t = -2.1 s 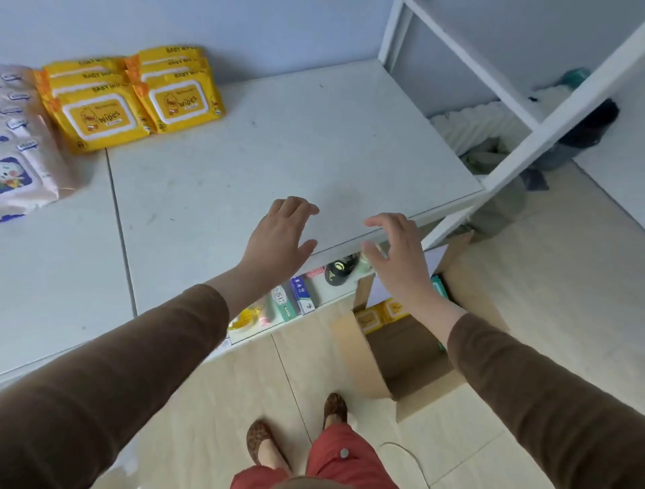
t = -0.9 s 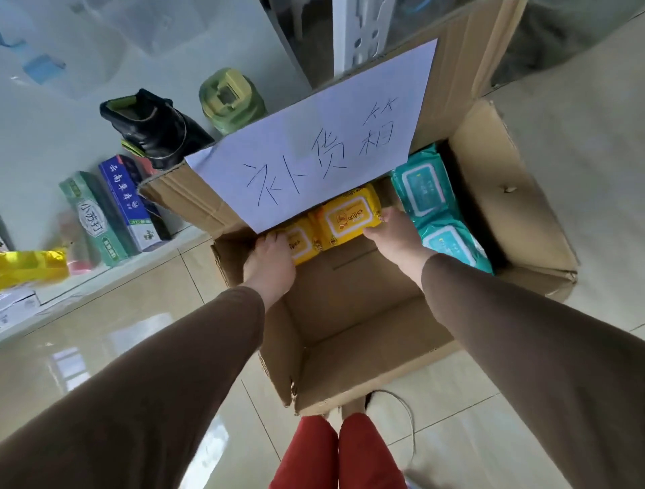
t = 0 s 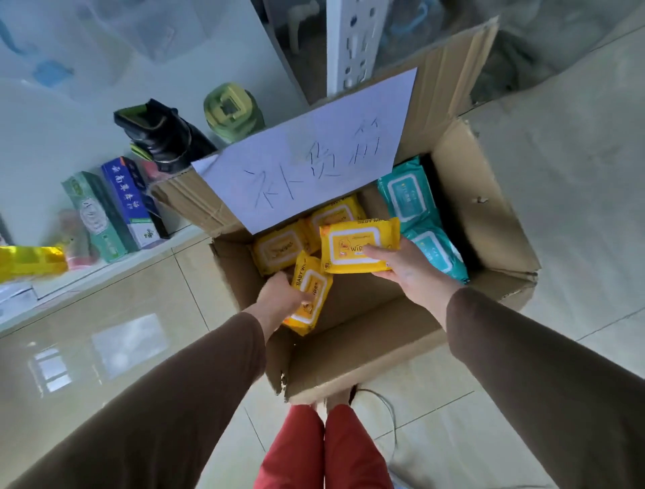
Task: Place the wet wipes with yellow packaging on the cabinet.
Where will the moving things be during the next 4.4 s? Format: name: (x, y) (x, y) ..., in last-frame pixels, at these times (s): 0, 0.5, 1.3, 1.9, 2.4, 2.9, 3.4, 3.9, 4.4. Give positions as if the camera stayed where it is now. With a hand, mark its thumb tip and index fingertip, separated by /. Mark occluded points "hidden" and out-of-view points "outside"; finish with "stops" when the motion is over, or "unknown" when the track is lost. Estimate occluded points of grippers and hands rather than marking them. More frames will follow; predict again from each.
yellow baby wipes pack: (308, 292) outside hidden hidden hidden hidden hidden hidden hidden
left hand: (315, 296)/(292, 281) outside unknown

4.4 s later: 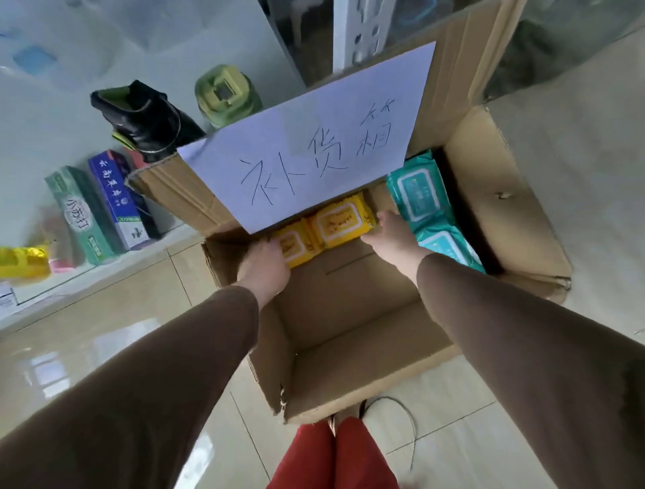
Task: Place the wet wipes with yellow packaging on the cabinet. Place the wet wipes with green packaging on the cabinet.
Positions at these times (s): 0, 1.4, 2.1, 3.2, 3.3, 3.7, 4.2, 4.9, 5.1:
green wet wipes pack: (447, 247) (447, 247) (447, 247) (447, 247) (447, 247) (447, 247) (447, 247) (447, 247) (439, 260)

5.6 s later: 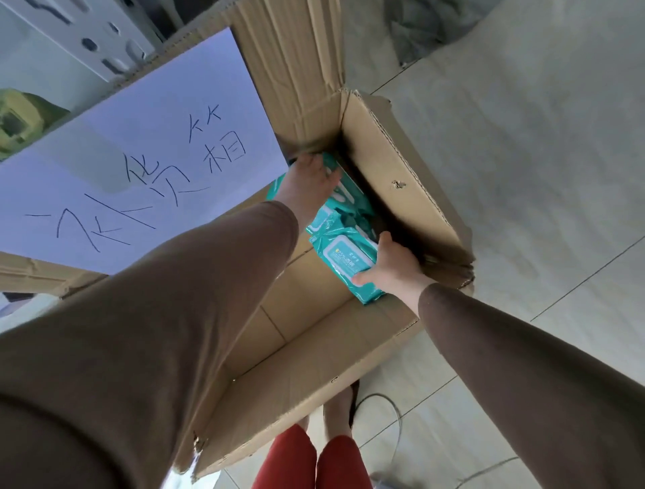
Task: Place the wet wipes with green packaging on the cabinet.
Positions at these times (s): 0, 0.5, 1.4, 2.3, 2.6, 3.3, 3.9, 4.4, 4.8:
green wet wipes pack: (331, 197) (265, 282) hidden hidden hidden hidden hidden hidden hidden
green wet wipes pack: (350, 259) (337, 283) hidden hidden hidden hidden hidden hidden hidden
left hand: (307, 198)/(328, 173) (255, 314)/(233, 293) unknown
right hand: (351, 284)/(377, 252) (348, 313)/(350, 265) unknown

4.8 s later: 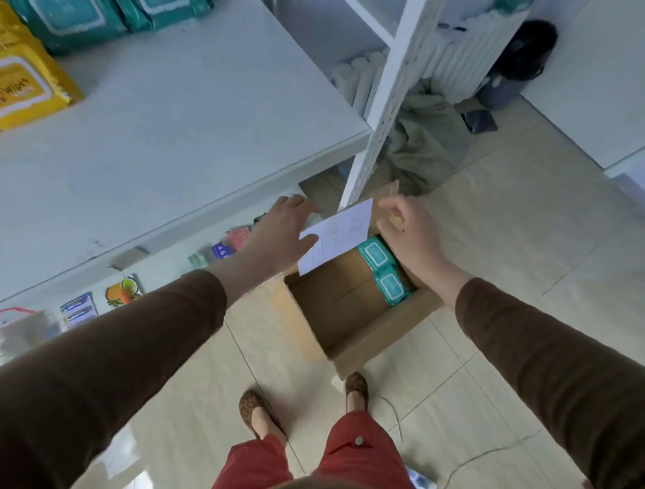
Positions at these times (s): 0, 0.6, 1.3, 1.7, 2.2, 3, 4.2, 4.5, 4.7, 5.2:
green wet wipes pack: (376, 253) (376, 253) (381, 260) (365, 272) (346, 250) (135, 122) (91, 32) (93, 26) (77, 26) (77, 26)
green wet wipes pack: (391, 285) (391, 285) (386, 290) (389, 285) (396, 244) (254, 73) (188, 31) stops
left hand: (314, 233)/(318, 210) (388, 263)/(387, 251) (372, 256)/(384, 242) (366, 279)/(358, 269) (352, 260)/(336, 246) (133, 138)/(106, 115) (80, 48)/outside (99, 39)/outside (148, 15)/outside (168, 35)/outside
right hand: (382, 220)/(380, 206) (420, 273)/(425, 265) (389, 298)/(400, 283) (395, 291)/(401, 283) (414, 250)/(410, 232) (265, 64)/(259, 45) (186, 16)/outside (186, 19)/outside (186, 10)/outside outside

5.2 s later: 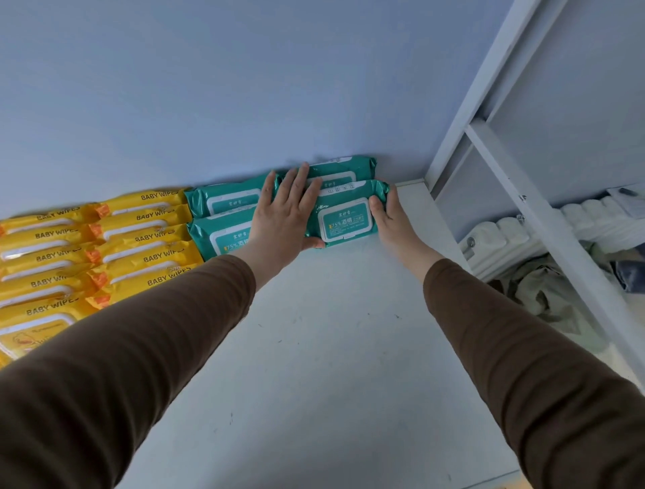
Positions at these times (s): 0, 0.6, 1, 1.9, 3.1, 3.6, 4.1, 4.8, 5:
left hand: (325, 241)/(312, 177) (244, 258)/(247, 195) (249, 262)/(247, 200) (81, 352)/(27, 290) outside outside outside outside outside
right hand: (368, 193)/(372, 186) (333, 239)/(383, 185) (339, 236)/(391, 188) (147, 314)/(197, 259) outside outside outside outside outside

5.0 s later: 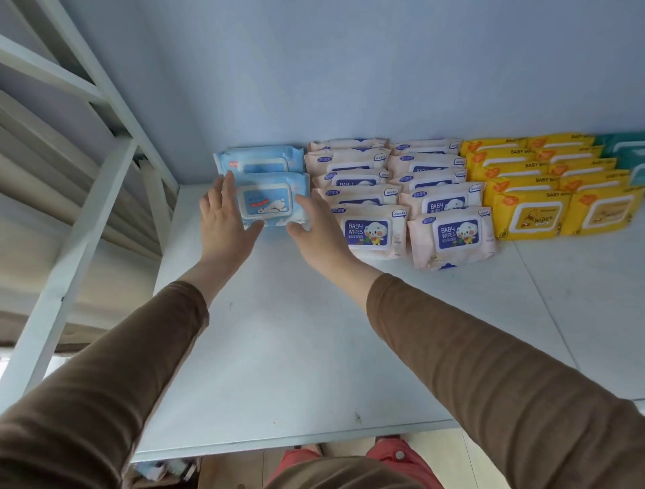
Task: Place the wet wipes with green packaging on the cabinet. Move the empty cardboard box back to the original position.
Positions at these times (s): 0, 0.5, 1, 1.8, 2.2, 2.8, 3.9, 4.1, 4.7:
cardboard box with paper label: outside outside outside outside outside (626, 453) outside outside outside
left hand: (261, 221)/(228, 175) (393, 270)/(384, 234) (634, 368)/(633, 332) outside outside (634, 476)/(616, 459) outside outside outside
right hand: (293, 224)/(297, 196) (466, 281)/(456, 258) outside outside outside outside outside outside outside

